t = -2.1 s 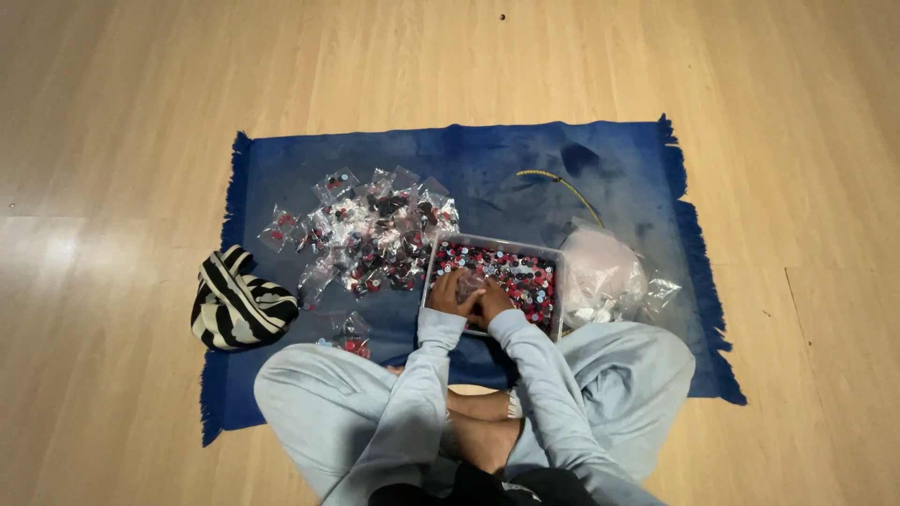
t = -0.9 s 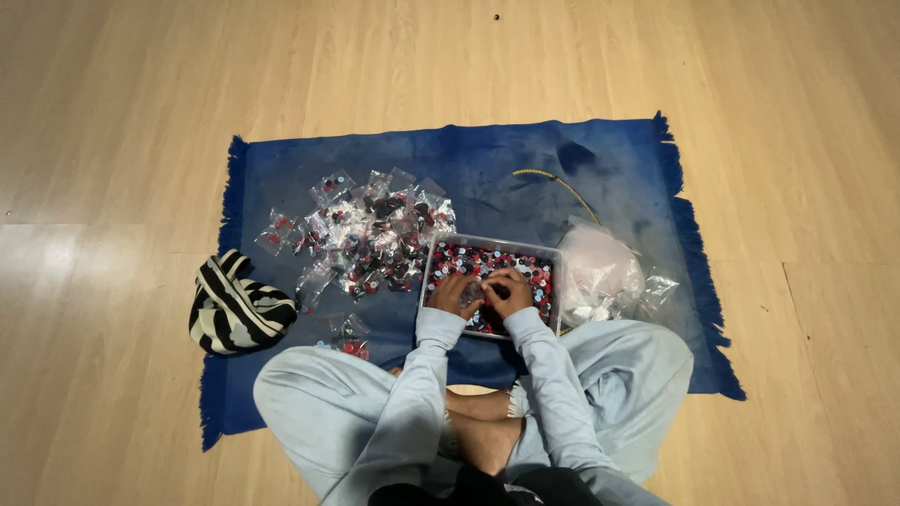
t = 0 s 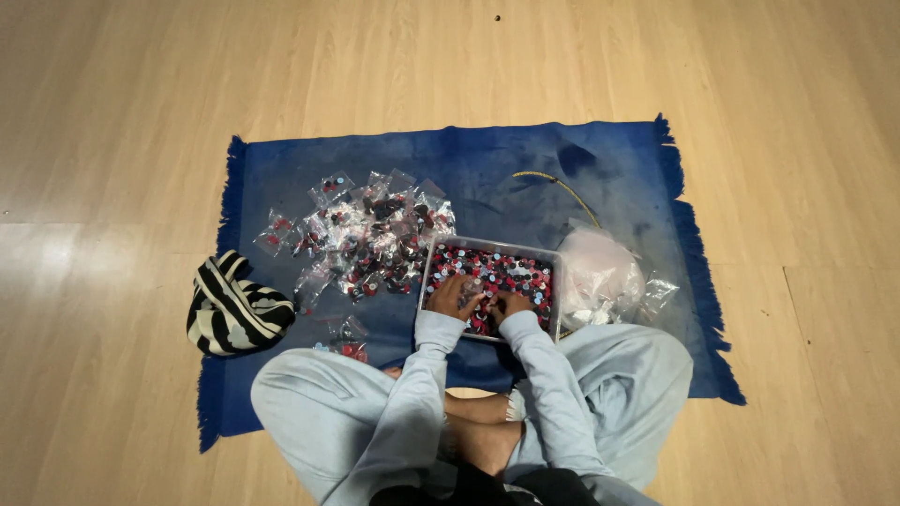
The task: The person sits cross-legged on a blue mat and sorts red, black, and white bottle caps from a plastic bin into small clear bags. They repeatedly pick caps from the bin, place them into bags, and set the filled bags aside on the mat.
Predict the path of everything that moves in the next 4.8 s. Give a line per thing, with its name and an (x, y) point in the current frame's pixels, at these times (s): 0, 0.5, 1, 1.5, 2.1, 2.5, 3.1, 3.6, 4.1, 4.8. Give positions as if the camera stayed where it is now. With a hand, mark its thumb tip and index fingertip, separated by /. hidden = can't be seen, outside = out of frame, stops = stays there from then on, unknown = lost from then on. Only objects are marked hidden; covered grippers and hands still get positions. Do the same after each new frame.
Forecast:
small clear plastic bag: (470, 292) (472, 297) (456, 284) (461, 290) (471, 295) (472, 294) (469, 297) (470, 295) (452, 284) (456, 287)
left hand: (485, 298)/(471, 278) (483, 303)/(477, 281) (468, 286)/(455, 267) (475, 289)/(461, 271) (484, 299)/(473, 278) (479, 299)/(471, 281) (478, 297)/(470, 278) (478, 300)/(470, 279) (461, 289)/(444, 266) (470, 289)/(452, 268)
right hand: (490, 307)/(490, 301) (490, 290)/(492, 284) (471, 300)/(474, 288) (464, 322)/(470, 301) (487, 284)/(491, 281) (492, 278)/(493, 276) (472, 304)/(475, 303) (483, 285)/(488, 282) (462, 306)/(463, 285) (490, 309)/(492, 302)

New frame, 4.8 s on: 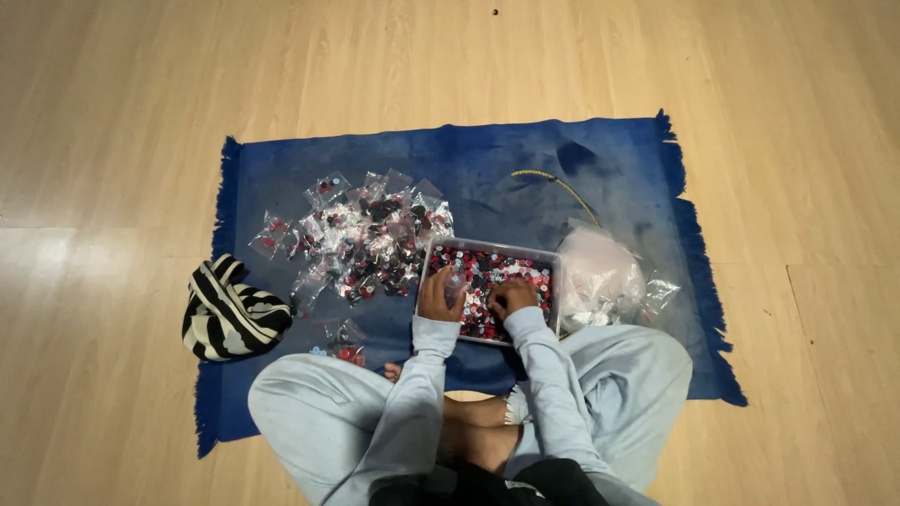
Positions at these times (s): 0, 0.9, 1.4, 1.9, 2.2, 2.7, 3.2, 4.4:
left hand: (469, 287)/(450, 267) (480, 299)/(470, 277) (478, 294)/(466, 273) stops
right hand: (489, 307)/(492, 299) (482, 282)/(480, 277) (492, 292)/(496, 287) (490, 279)/(491, 277) (483, 279)/(483, 277) (492, 299)/(492, 294) (506, 290)/(508, 283) (508, 288)/(506, 279)

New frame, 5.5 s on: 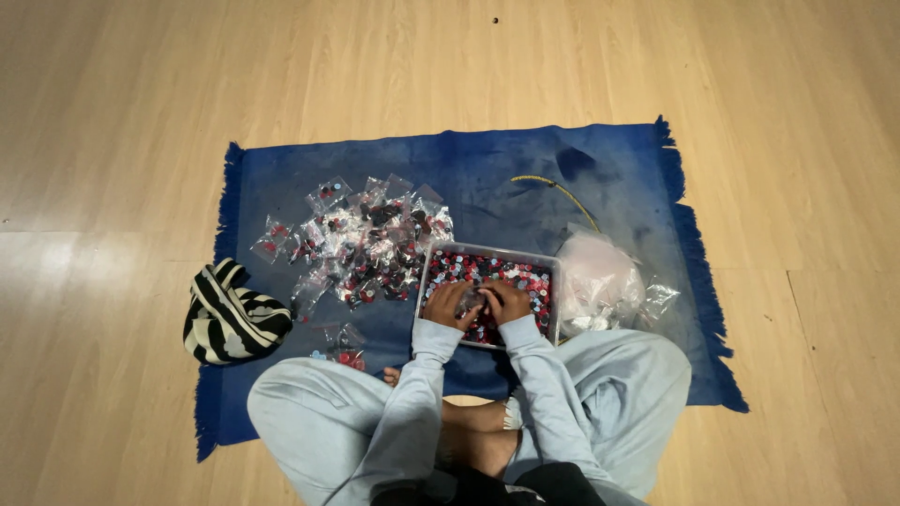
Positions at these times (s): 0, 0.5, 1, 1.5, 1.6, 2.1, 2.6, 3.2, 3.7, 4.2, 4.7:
small clear plastic bag: (471, 301) (461, 297) (459, 293) (471, 296) (472, 296) (470, 296) (467, 299) (468, 298) (470, 302) (454, 294) (458, 291)
left hand: (482, 307)/(473, 281) (473, 296)/(460, 276) (473, 295)/(458, 274) (481, 304)/(469, 281) (482, 307)/(472, 283) (480, 304)/(470, 281) (478, 304)/(468, 279) (479, 303)/(468, 280) (482, 309)/(475, 284) (468, 293)/(451, 271) (473, 295)/(457, 275)
right hand: (479, 287)/(477, 284) (492, 300)/(495, 295) (499, 306)/(496, 303) (495, 287)/(495, 281) (487, 284)/(488, 282) (509, 283)/(510, 280) (509, 318)/(510, 315) (505, 296)/(512, 279) (483, 289)/(490, 278) (459, 326)/(461, 302) (497, 294)/(499, 291)

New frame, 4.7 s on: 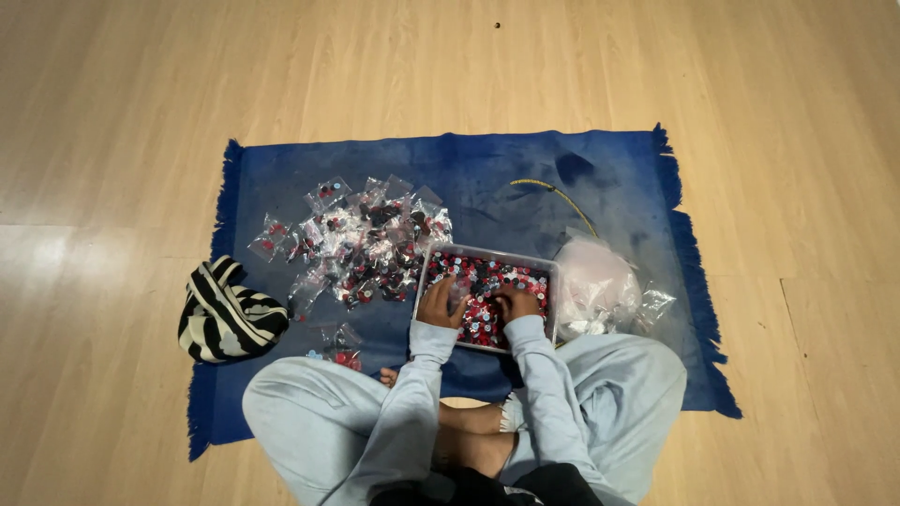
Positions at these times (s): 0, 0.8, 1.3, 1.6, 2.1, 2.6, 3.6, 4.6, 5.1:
right hand: (494, 297)/(496, 294) (485, 289)/(485, 286) (503, 285)/(500, 279) (459, 315)/(463, 283) (487, 313)/(485, 309) (504, 297)/(498, 290) (481, 291)/(482, 283) (502, 320)/(502, 316) (500, 305)/(501, 293)

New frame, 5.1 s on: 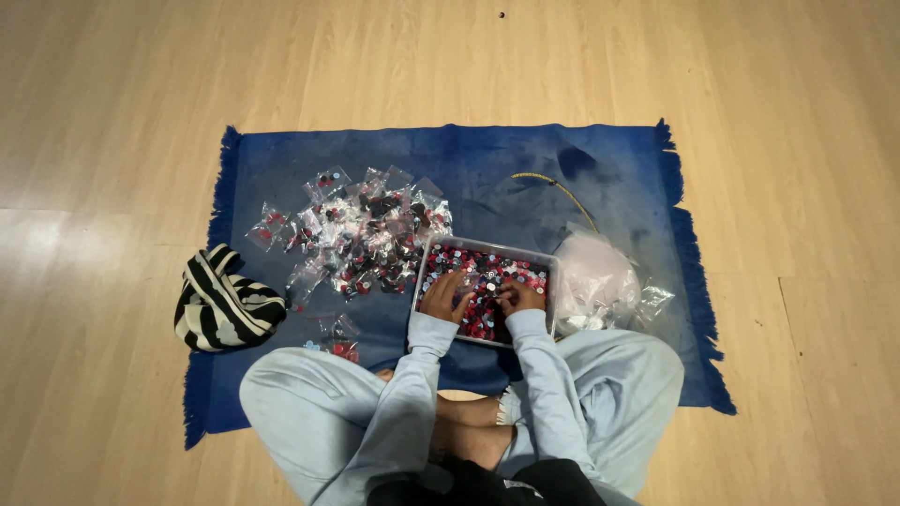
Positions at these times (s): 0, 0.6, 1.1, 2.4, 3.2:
right hand: (499, 300)/(500, 288) (490, 286)/(492, 278) (479, 289)/(478, 285) (498, 291)/(497, 286) (498, 277)/(498, 276)

